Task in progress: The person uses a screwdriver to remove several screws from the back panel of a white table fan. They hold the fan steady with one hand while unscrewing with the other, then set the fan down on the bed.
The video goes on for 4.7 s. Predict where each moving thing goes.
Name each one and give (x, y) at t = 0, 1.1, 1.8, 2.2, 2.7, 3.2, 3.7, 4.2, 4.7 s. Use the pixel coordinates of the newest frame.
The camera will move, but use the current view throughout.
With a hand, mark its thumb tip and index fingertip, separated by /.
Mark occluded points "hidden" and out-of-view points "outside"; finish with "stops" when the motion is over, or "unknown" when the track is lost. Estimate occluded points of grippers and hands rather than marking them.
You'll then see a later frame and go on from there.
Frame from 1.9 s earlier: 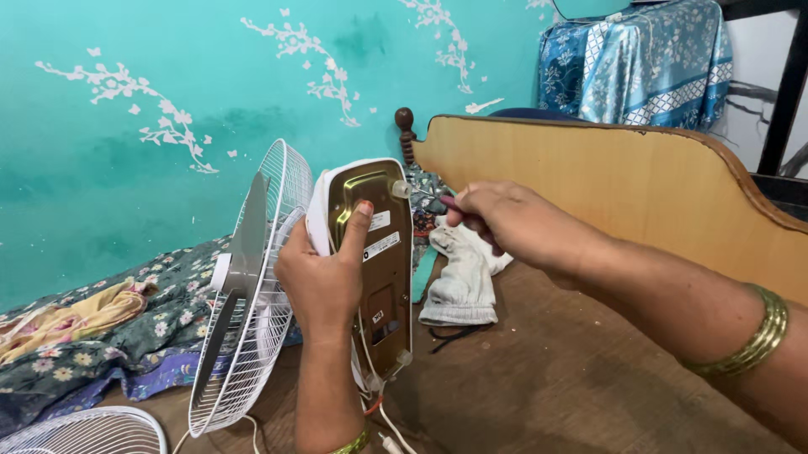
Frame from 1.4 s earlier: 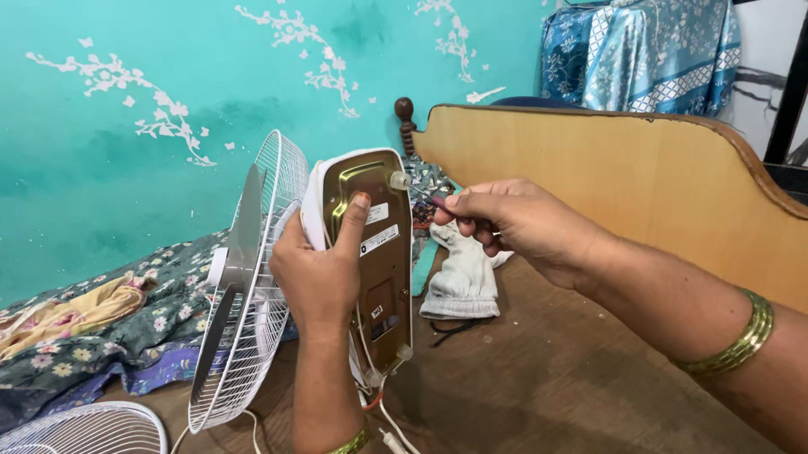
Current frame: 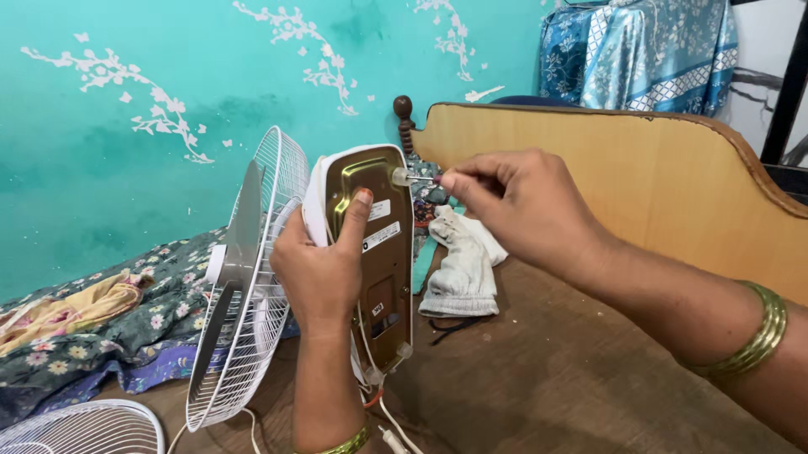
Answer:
small screwdriver with maroon handle: (438, 180) (441, 190) (446, 181) (449, 181) (449, 183) (445, 182) (479, 161) hidden hidden
right hand: (446, 175)/(445, 173) (446, 200)/(456, 202) (461, 172)/(448, 171) (466, 177)/(448, 185) (468, 176)/(446, 190) (458, 180)/(441, 184) (493, 172)/(498, 162) (435, 175)/(435, 190) (418, 201)/(401, 180)

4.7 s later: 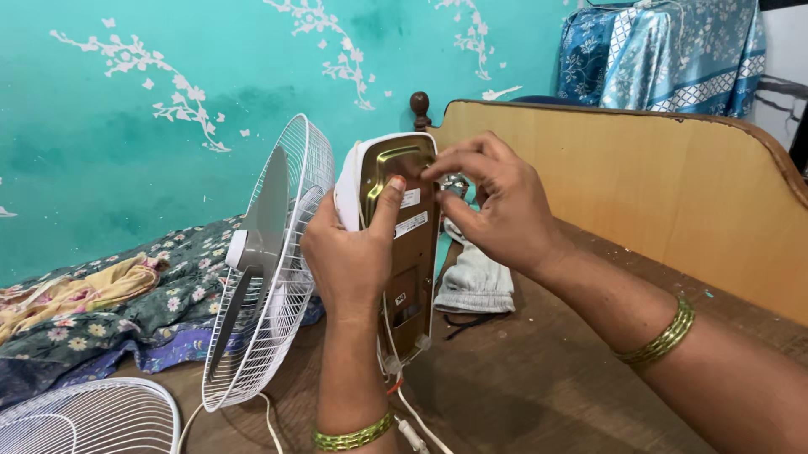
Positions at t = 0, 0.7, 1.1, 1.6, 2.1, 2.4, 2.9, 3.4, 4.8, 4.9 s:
white table fan: (335, 257) (340, 251) (345, 251) (350, 255) (351, 257) (343, 257) (331, 254) (332, 254) (321, 220) (318, 217)
small screwdriver with maroon handle: hidden hidden hidden hidden hidden (534, 173) (456, 199) hidden (425, 214) (437, 221)
left hand: (399, 183)/(370, 184) (411, 178)/(375, 192) (443, 184)/(398, 193) (436, 190)/(400, 192) (428, 194)/(393, 193) (397, 181)/(384, 193) (372, 178)/(373, 193) (363, 178)/(363, 184) (335, 213)/(349, 197) (329, 212)/(344, 195)
right hand: (446, 194)/(430, 172) (512, 261)/(508, 260) (610, 244)/(608, 241) (642, 270)/(646, 262) (599, 245)/(598, 223) (531, 152)/(518, 141) (468, 207)/(473, 199) (433, 259)/(407, 255) (431, 206)/(425, 230) (464, 214)/(456, 217)

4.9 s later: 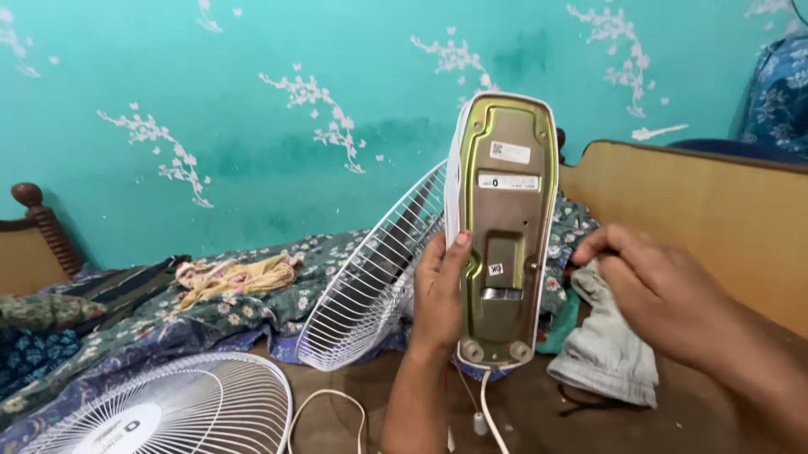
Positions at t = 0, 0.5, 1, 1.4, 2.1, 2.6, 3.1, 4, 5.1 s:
small screwdriver with maroon handle: (571, 264) (571, 259) (564, 273) (565, 278) (552, 277) (559, 271) (547, 270) (553, 263) (563, 267)
small metal screw: (534, 266) (534, 266) (535, 266) (538, 267) (543, 270) (552, 267) hidden hidden (547, 261)
left hand: (461, 239)/(475, 224) (458, 237)/(475, 224) (461, 238)/(477, 230) (464, 238)/(480, 231) (471, 237)/(488, 226) (474, 234)/(493, 230) stops
right hand: (605, 259)/(594, 262) (580, 264)/(591, 255) (561, 283)/(580, 271) (557, 282)/(577, 286) (589, 289)/(556, 283) (569, 275)/(569, 257) (574, 286)/(578, 281) (575, 276)/(605, 282) (577, 276)/(591, 267)

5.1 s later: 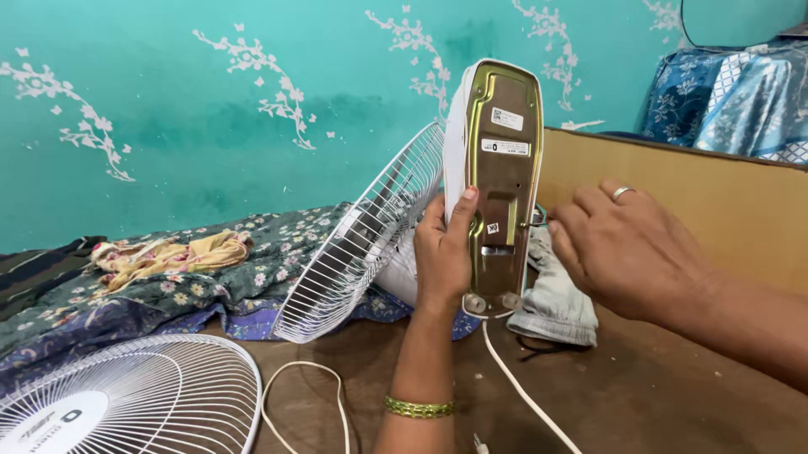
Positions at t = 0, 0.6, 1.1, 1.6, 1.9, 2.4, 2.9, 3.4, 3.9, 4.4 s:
small screwdriver with maroon handle: (545, 224) (555, 222) (555, 219) (562, 226) (560, 241) (555, 226) (561, 230) stops
right hand: (559, 231)/(568, 224) (569, 234)/(568, 218) (568, 218)/(579, 207) (579, 231)/(584, 217) (588, 251)/(591, 262) (607, 243)/(612, 225) (565, 228)/(578, 251) (594, 246)/(570, 219) (585, 238)/(586, 239) (580, 239)/(598, 228)

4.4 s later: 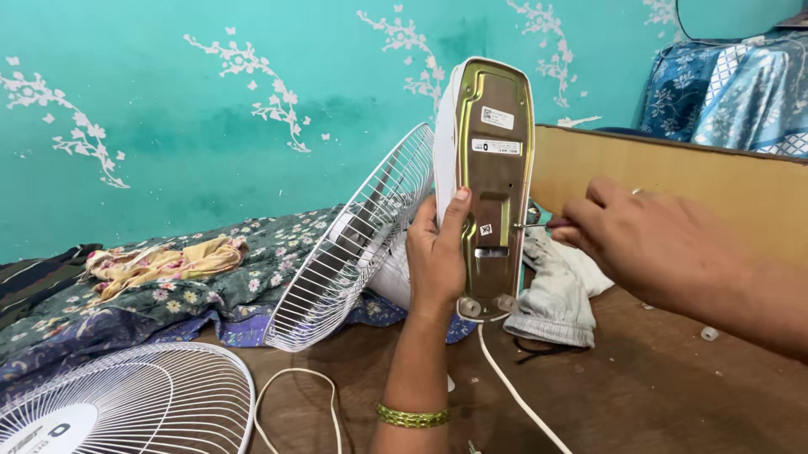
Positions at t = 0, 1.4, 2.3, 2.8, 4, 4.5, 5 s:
right hand: (570, 239)/(588, 227) (573, 209)/(577, 213) (568, 213)/(575, 218) (588, 251)/(544, 226) (570, 214)/(576, 226) (572, 211)/(579, 223) (589, 234)/(570, 224)

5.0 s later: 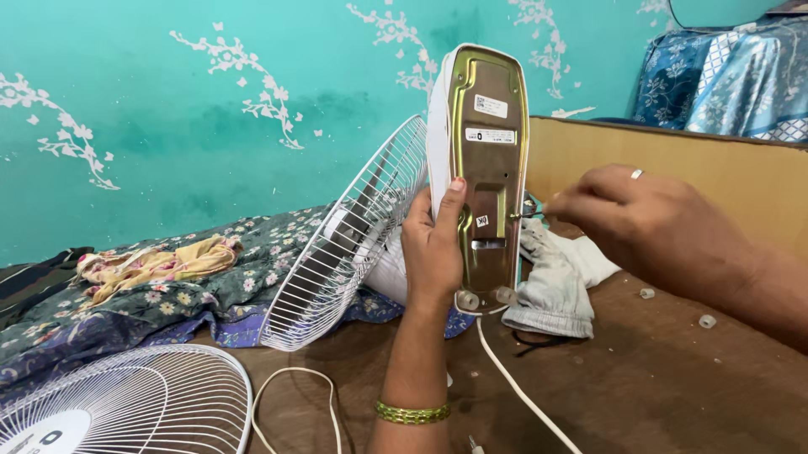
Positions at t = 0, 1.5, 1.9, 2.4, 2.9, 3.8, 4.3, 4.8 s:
small screwdriver with maroon handle: (547, 212) (594, 312) (730, 332) (682, 399) (609, 289) (518, 208) (517, 220) (509, 226)
left hand: (456, 182)/(465, 183) (459, 184)/(465, 181) (456, 186)/(458, 184) (448, 188)/(454, 200) (450, 188)/(463, 189) (457, 186)/(468, 184) (458, 185)/(473, 185) (459, 182)/(475, 187)
right hand: (583, 226)/(564, 215) (603, 314)/(597, 312) (734, 336)/(724, 345) (685, 414)/(686, 408) (610, 294)/(614, 294) (513, 212)/(514, 199) (505, 226)/(506, 214) (513, 229)/(506, 230)

